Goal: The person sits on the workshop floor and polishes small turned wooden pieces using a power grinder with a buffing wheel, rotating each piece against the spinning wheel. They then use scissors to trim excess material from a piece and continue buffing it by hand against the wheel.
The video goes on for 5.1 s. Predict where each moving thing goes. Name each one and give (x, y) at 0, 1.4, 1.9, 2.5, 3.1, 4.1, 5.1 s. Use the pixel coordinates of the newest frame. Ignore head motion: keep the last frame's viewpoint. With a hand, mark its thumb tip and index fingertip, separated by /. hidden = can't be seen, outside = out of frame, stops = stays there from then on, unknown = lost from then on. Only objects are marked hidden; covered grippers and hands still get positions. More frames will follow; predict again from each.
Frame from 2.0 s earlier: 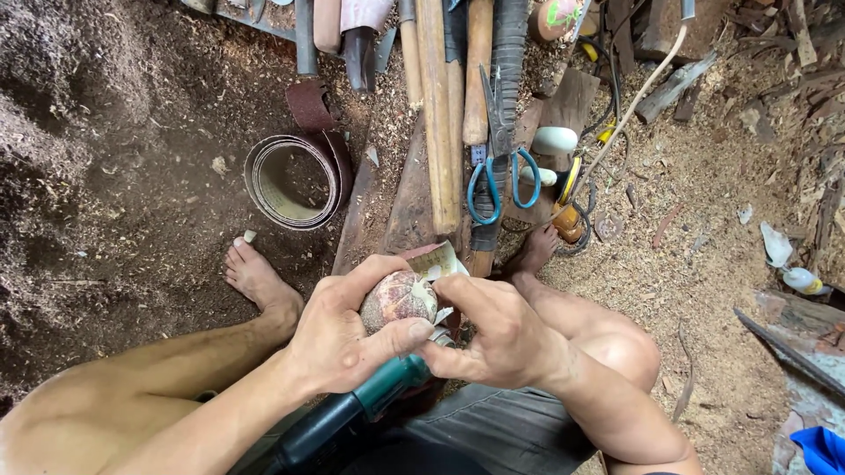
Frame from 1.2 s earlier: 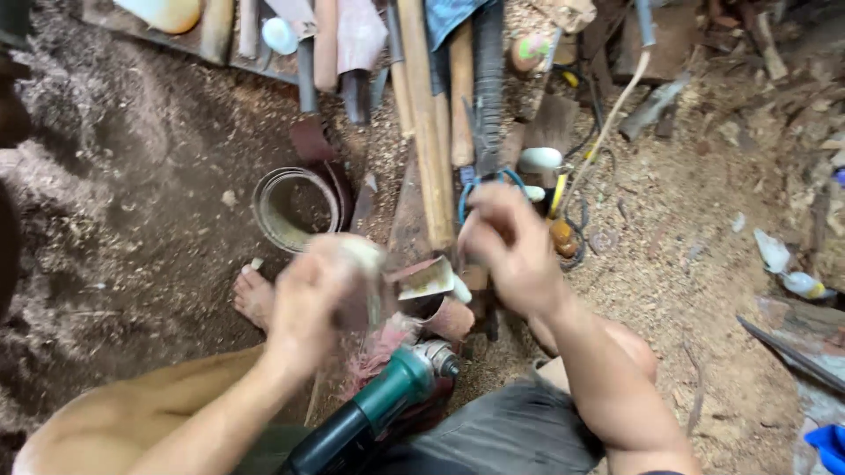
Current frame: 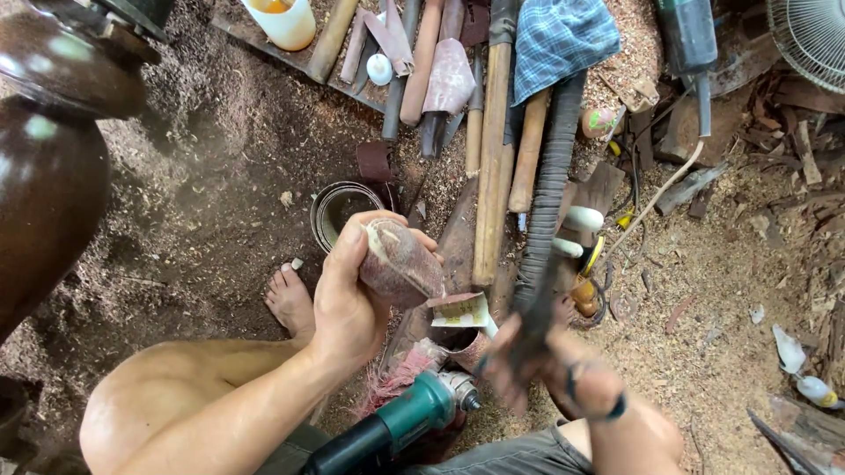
white egg-shaped sanding head: (399, 264) (449, 299) (448, 299) (420, 289) (463, 270) (486, 326) (473, 355)
worn jagged-edged sandpaper strip: (404, 272) (466, 309) (461, 314) (438, 305) (462, 289) (481, 331) (468, 361)
blue-handled scissors: (539, 340) (487, 401) (508, 391) (544, 398) (532, 222) (529, 214) (529, 214)
left hand: (355, 231)/(400, 225) (509, 374)/(457, 257) (494, 381)/(462, 259) (403, 328)/(426, 237) (446, 240)/(461, 230) (509, 345)/(494, 301) (496, 398)/(493, 325)
right hand: (565, 314)/(509, 325) (515, 426)/(459, 406) (556, 353)/(505, 361) (575, 412)/(518, 385) (519, 246)/(551, 226) (509, 357)/(508, 332) (496, 374)/(505, 361)

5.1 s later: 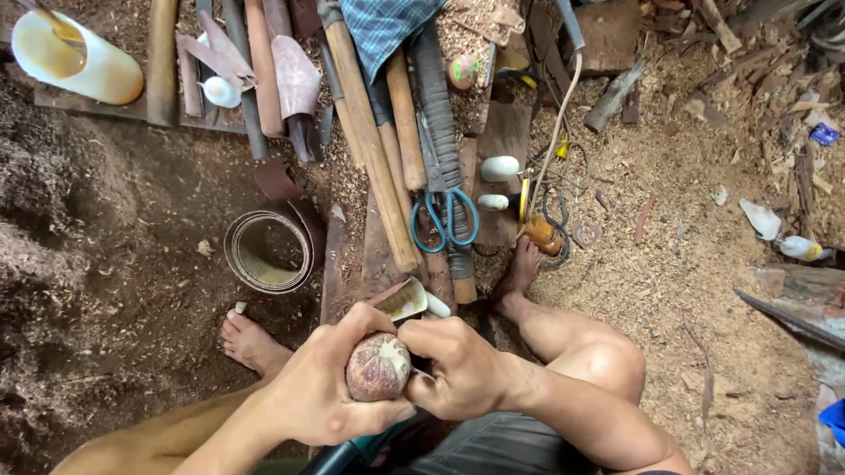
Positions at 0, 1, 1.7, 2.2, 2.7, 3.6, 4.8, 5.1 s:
white egg-shaped sanding head: (379, 367) (367, 318) (365, 349) (353, 368) (334, 318) (360, 346) (382, 372) (376, 373)
worn jagged-edged sandpaper strip: (375, 375) (367, 321) (362, 356) (374, 377) (377, 335) (416, 371) (409, 367) (406, 370)
left hand: (403, 404)/(389, 332) (401, 373)/(349, 294) (391, 380)/(365, 303) (381, 399)/(365, 329) (380, 331)/(328, 282) (380, 373)/(376, 309) (388, 408)/(399, 332) (381, 408)/(393, 332)
right hand: (415, 373)/(417, 359) (398, 334)/(390, 319) (376, 392)/(387, 377) (396, 404)/(413, 393) (383, 351)/(383, 332) (414, 387)/(409, 386) (413, 382)/(403, 344) (411, 375)/(401, 341)

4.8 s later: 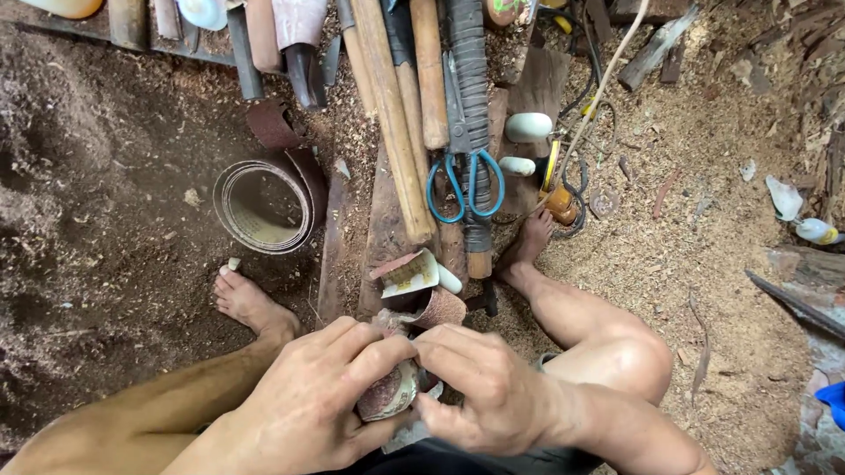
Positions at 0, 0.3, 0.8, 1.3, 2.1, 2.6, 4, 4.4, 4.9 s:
white egg-shaped sanding head: (387, 388) (381, 391) (314, 369) (362, 371) (355, 410) (382, 362) (340, 361) (338, 409) (349, 415)
worn jagged-edged sandpaper strip: (420, 385) (416, 391) (402, 383) (388, 374) (420, 422) (445, 408) (467, 429) (482, 408) (485, 399)
left hand: (392, 425)/(410, 345) (385, 427)/(403, 348) (360, 413)/(352, 320) (387, 392)/(369, 318) (371, 437)/(390, 370) (421, 421)/(400, 316) (360, 422)/(366, 322) (362, 452)/(369, 382) (371, 464)/(385, 384)
right hand: (423, 402)/(414, 360) (422, 396)/(412, 356) (449, 314)/(435, 303) (412, 389)/(408, 371) (445, 414)/(464, 407) (453, 411)/(486, 397) (514, 449)/(533, 413) (536, 397)/(557, 375) (555, 379)/(564, 362)

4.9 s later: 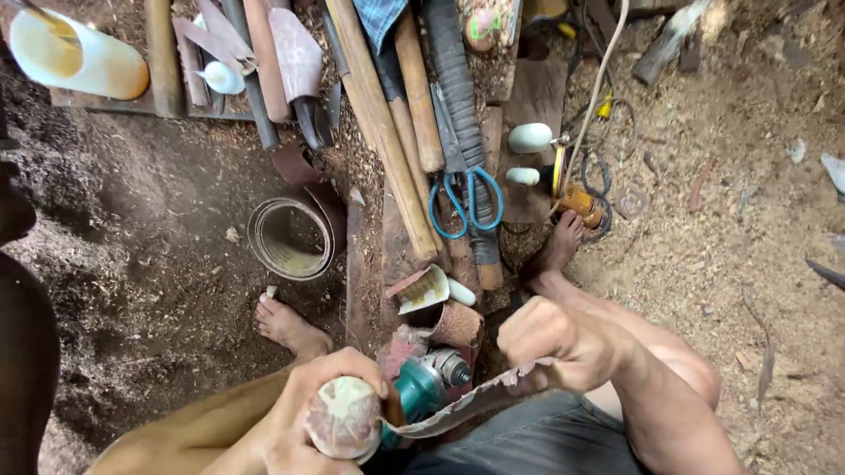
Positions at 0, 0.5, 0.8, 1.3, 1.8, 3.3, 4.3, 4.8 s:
white egg-shaped sanding head: (345, 417) (371, 317) (395, 308) (394, 349) (395, 374) (325, 328) (308, 355) (309, 330)
worn jagged-edged sandpaper strip: (469, 402) (374, 378) (370, 351) (472, 419) (488, 383) (459, 179) (430, 206) (430, 206)
blue-handled scissors: (457, 169) (457, 169) (457, 169) (457, 169) (457, 169) (457, 169) (563, 286) (467, 298)
left hand: (362, 461)/(378, 389) (362, 306)/(367, 271) (416, 316)/(401, 265) (408, 390)/(424, 324) (379, 435)/(408, 381) (350, 369)/(335, 282) (301, 410)/(339, 297) (339, 372)/(322, 281)
right hand: (529, 381)/(551, 365) (409, 457)/(427, 350) (433, 360)/(448, 336) (463, 377)/(463, 354) (516, 340)/(504, 336) (447, 251)/(450, 235) (539, 315)/(548, 242) (433, 353)/(449, 255)

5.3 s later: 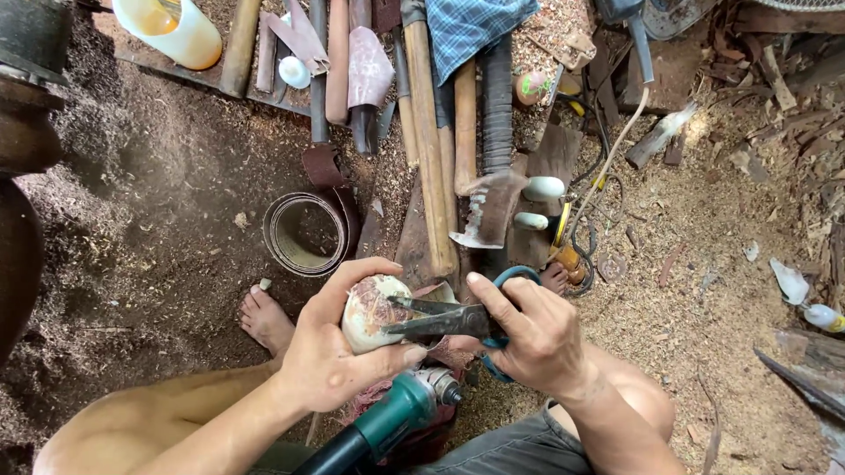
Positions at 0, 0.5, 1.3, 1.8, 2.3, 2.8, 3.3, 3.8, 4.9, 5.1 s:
white egg-shaped sanding head: (376, 313) (378, 323) (364, 310) (370, 321) (372, 330) (372, 334) (373, 322) (376, 324) (418, 331) (425, 340)
blue-handled scissors: (473, 321) (476, 328) (484, 323) (471, 325) (460, 338) (469, 361) (472, 325) (466, 334) (485, 240) (485, 240)
left hand: (416, 358)/(398, 271) (418, 358)/(397, 278) (400, 338)/(366, 260) (410, 345)/(372, 270) (410, 336)/(363, 280) (404, 342)/(353, 266) (406, 342)/(363, 258) (410, 346)/(376, 268) (427, 361)/(428, 289) (436, 369)/(435, 290)
right hand: (451, 349)/(474, 273) (453, 351)/(478, 277) (468, 357)/(495, 288) (456, 353)/(475, 289) (456, 345)/(463, 304) (443, 371)/(450, 336) (453, 352)/(478, 289) (472, 338)/(476, 298) (447, 361)/(462, 329) (443, 365)/(457, 347)

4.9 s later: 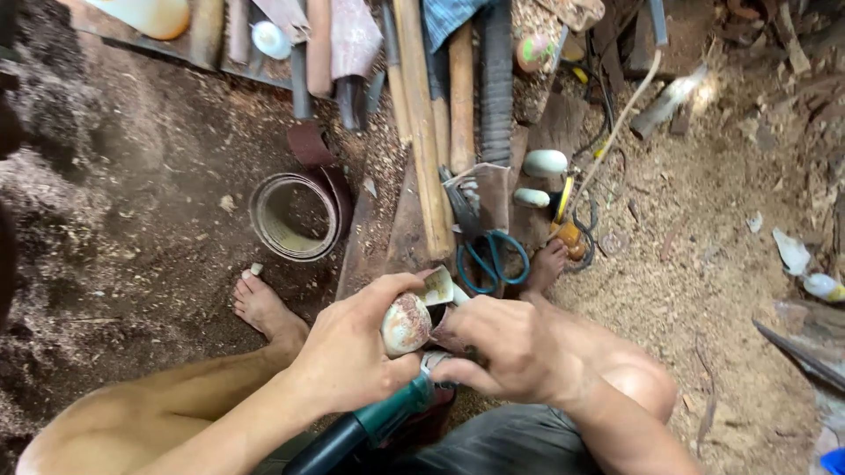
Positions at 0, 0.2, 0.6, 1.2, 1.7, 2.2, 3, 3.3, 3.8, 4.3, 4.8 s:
white egg-shaped sanding head: (405, 325) (414, 333) (416, 360) (407, 337) (411, 347) (414, 348) (414, 375) (404, 367) (422, 354) (411, 364) (412, 373)
left hand: (416, 356)/(415, 279) (426, 362)/(423, 279) (412, 389)/(435, 316) (404, 364)/(410, 271) (407, 376)/(421, 290) (413, 377)/(421, 287) (398, 413)/(451, 303) (394, 408)/(449, 305) (436, 386)/(434, 293) (411, 390)/(421, 302) (413, 402)/(423, 310)
right hand: (437, 356)/(452, 322) (433, 359)/(447, 341) (444, 373)/(462, 379) (430, 352)/(429, 314) (435, 364)/(432, 344) (433, 352)/(433, 338) (447, 378)/(466, 382) (637, 264)/(615, 288) (435, 389)/(449, 330) (431, 371)/(442, 349) (429, 382)/(442, 360)

